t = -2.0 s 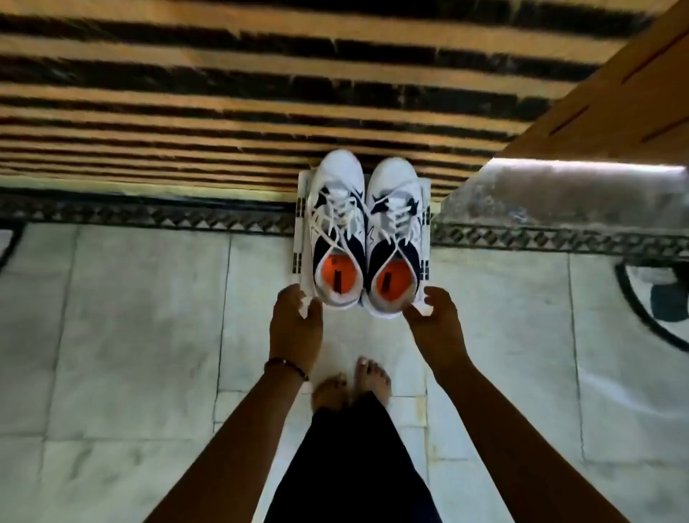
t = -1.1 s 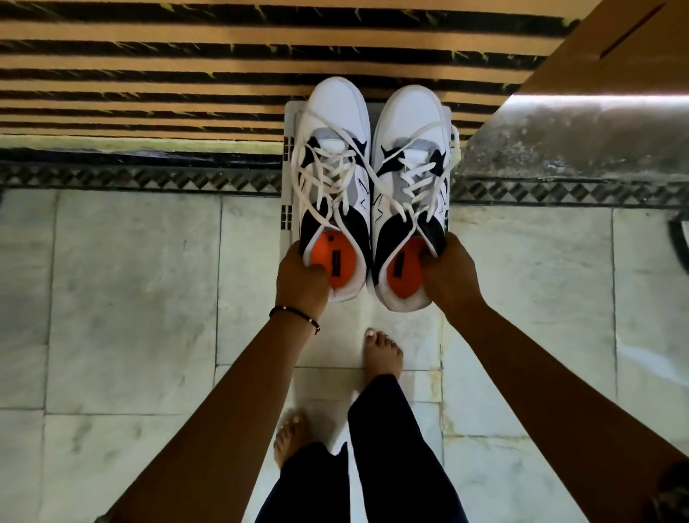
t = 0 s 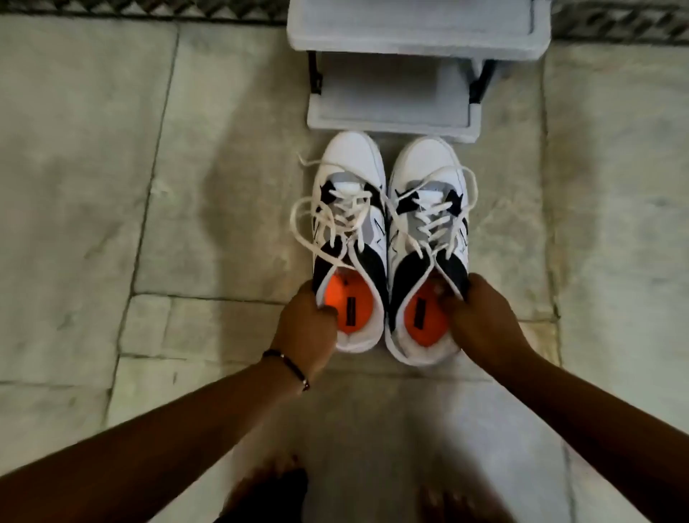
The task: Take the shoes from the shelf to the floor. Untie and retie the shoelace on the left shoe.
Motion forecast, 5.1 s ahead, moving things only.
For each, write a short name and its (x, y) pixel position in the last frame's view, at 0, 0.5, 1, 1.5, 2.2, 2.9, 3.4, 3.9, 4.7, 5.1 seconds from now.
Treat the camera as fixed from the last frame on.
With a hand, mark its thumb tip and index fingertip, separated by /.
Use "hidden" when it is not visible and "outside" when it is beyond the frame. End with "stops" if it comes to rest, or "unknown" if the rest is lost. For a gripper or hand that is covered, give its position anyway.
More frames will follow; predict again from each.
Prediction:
white and black sneaker with orange insole: (350, 239) (353, 252) (352, 260) (348, 269) (344, 284) (346, 294) (348, 288) (352, 283) (354, 252) (354, 249)
white and black sneaker with orange insole: (427, 250) (428, 265) (431, 271) stops
left hand: (327, 312)/(338, 287) (345, 295)/(331, 297) (362, 238)/(348, 234) (327, 137)/(342, 161) outside/(415, 37) (398, 12)/(408, 91) (389, 79)/(403, 56) (343, 16)/(374, 25) (268, 149)/(262, 125) (323, 176)/(328, 174)
right hand: (442, 285)/(447, 291) (437, 316)/(434, 298) (360, 261)/(381, 255) (354, 206)/(350, 215) (347, 110)/(343, 129) (419, 35)/(387, 39) (416, 51)/(392, 12) (458, 54)/(455, 64) (478, 151)/(478, 121) (364, 167)/(359, 154)

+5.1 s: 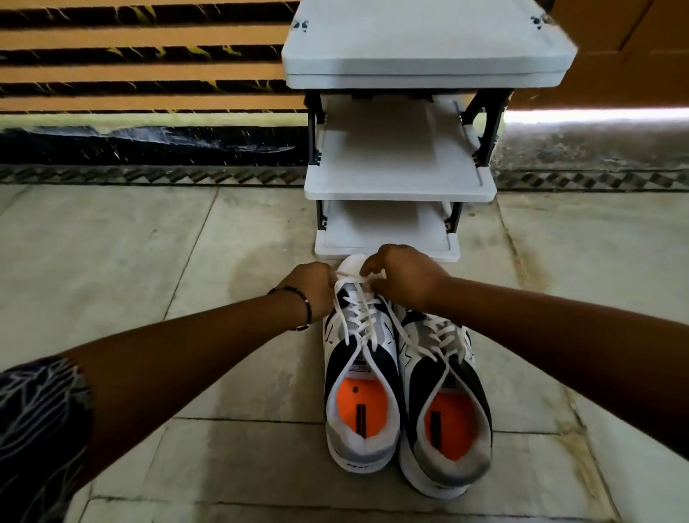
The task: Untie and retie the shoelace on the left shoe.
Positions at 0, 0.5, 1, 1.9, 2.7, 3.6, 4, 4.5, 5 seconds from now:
white and black sneaker with orange insole: (360, 358) (358, 356) (360, 360) (359, 365) stops
left hand: (329, 290)/(333, 289) (318, 278)/(326, 281) (294, 341)/(309, 332) (318, 335)/(324, 338) (344, 305)/(338, 335) (361, 331)/(356, 306) (358, 319)/(346, 313) (354, 330)/(354, 309) (356, 340)/(359, 312)
right hand: (365, 281)/(360, 271) (382, 266)/(382, 269) (426, 320)/(421, 307) (400, 340)/(390, 345) (370, 318)/(370, 333) (366, 319)/(359, 307) (359, 332)/(347, 318) (364, 320)/(359, 318) (364, 318)/(356, 321)

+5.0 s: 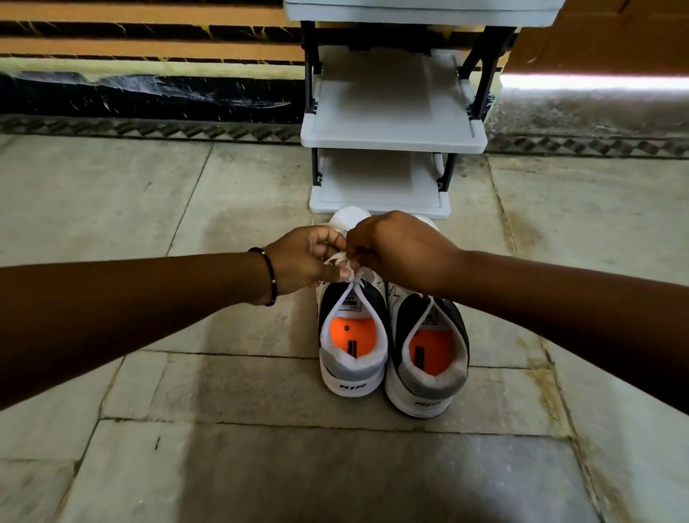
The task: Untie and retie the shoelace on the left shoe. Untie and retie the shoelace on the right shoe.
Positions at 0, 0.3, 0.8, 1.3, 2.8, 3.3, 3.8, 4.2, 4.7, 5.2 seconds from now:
white and black sneaker with orange insole: (424, 314) (424, 314) (424, 314) (424, 314) (431, 314) (441, 316) stops
left hand: (349, 276)/(352, 251) (346, 272)/(349, 245) (341, 265)/(345, 267) (306, 254)/(308, 263) (440, 297)/(436, 274) (465, 233)/(474, 253) (442, 293)/(456, 292) (447, 266)/(437, 287) (435, 248)/(435, 256) (403, 220)/(423, 223)
right hand: (356, 254)/(349, 257) (343, 267)/(351, 266) (348, 256)/(346, 240) (382, 285)/(375, 266) (446, 293)/(443, 294) (425, 292)/(423, 284) (450, 261)/(438, 265) (451, 265)/(445, 266) (453, 239)/(448, 249) (482, 237)/(479, 254)

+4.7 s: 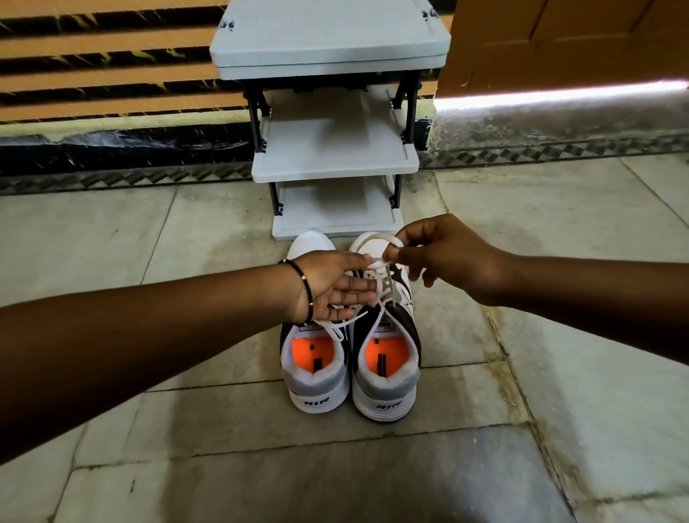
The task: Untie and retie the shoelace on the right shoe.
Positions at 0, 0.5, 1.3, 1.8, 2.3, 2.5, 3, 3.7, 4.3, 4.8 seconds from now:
left hand: (374, 261)/(376, 268) (342, 239)/(356, 240) (300, 273)/(272, 245) (352, 291)/(364, 292) (334, 296)/(335, 303) (334, 296)/(334, 302) (367, 262)/(383, 264) (366, 278)/(385, 270) (383, 293)/(368, 275) (388, 284)/(375, 280)
right hand: (386, 252)/(384, 261) (411, 247)/(412, 262) (454, 291)/(469, 283) (403, 309)/(402, 314) (417, 308)/(411, 314) (422, 314)/(422, 330) (386, 252)/(378, 262) (384, 269)/(369, 272) (393, 277)/(387, 263) (395, 291)/(372, 282)

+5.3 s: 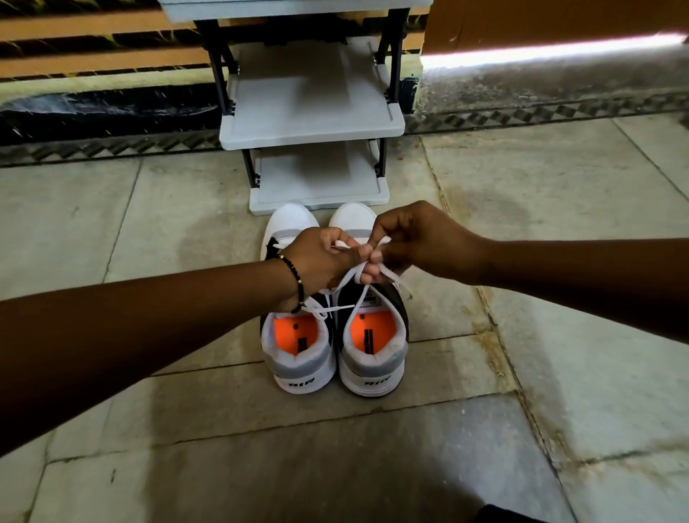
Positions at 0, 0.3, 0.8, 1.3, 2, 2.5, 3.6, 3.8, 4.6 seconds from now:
left hand: (372, 246)/(365, 252) (373, 255)/(369, 256) (376, 251)/(369, 245) (373, 263)/(368, 234) (371, 265)/(368, 239) (362, 237)/(377, 245) (326, 253)/(337, 257) (316, 254)/(329, 252) (305, 250)/(314, 251)
right hand: (372, 255)/(372, 255) (377, 240)/(380, 247) (379, 243)/(375, 243) (377, 251)/(370, 250) (378, 255)/(375, 256) (373, 251)/(388, 250) (417, 273)/(417, 276) (425, 282)/(421, 284) (430, 290)/(427, 298)

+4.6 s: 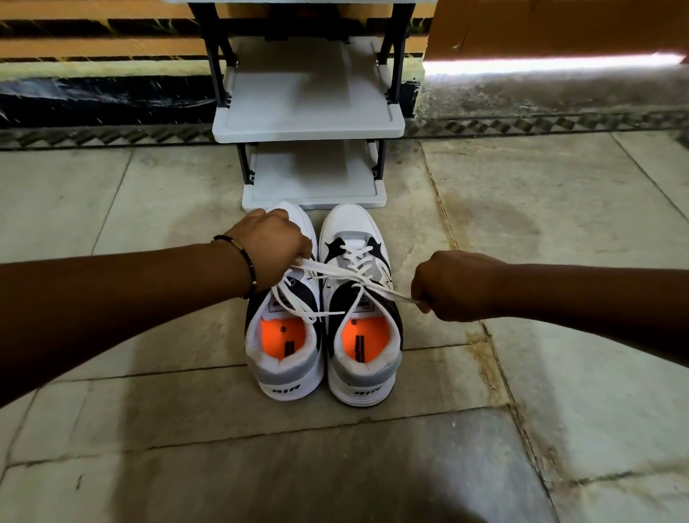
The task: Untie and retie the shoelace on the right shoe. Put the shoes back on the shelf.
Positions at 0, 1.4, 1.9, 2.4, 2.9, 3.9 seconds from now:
white and black sneaker with orange insole: (283, 302) (281, 280) (200, 191) hidden outside outside
white and black sneaker with orange insole: (360, 302) (352, 283) (347, 205) hidden outside outside
left hand: (296, 250)/(306, 252) (288, 333)/(263, 275) (157, 311)/(155, 208) unknown
right hand: (425, 297)/(421, 305) (362, 309)/(367, 269) (382, 227)/(379, 202) unknown

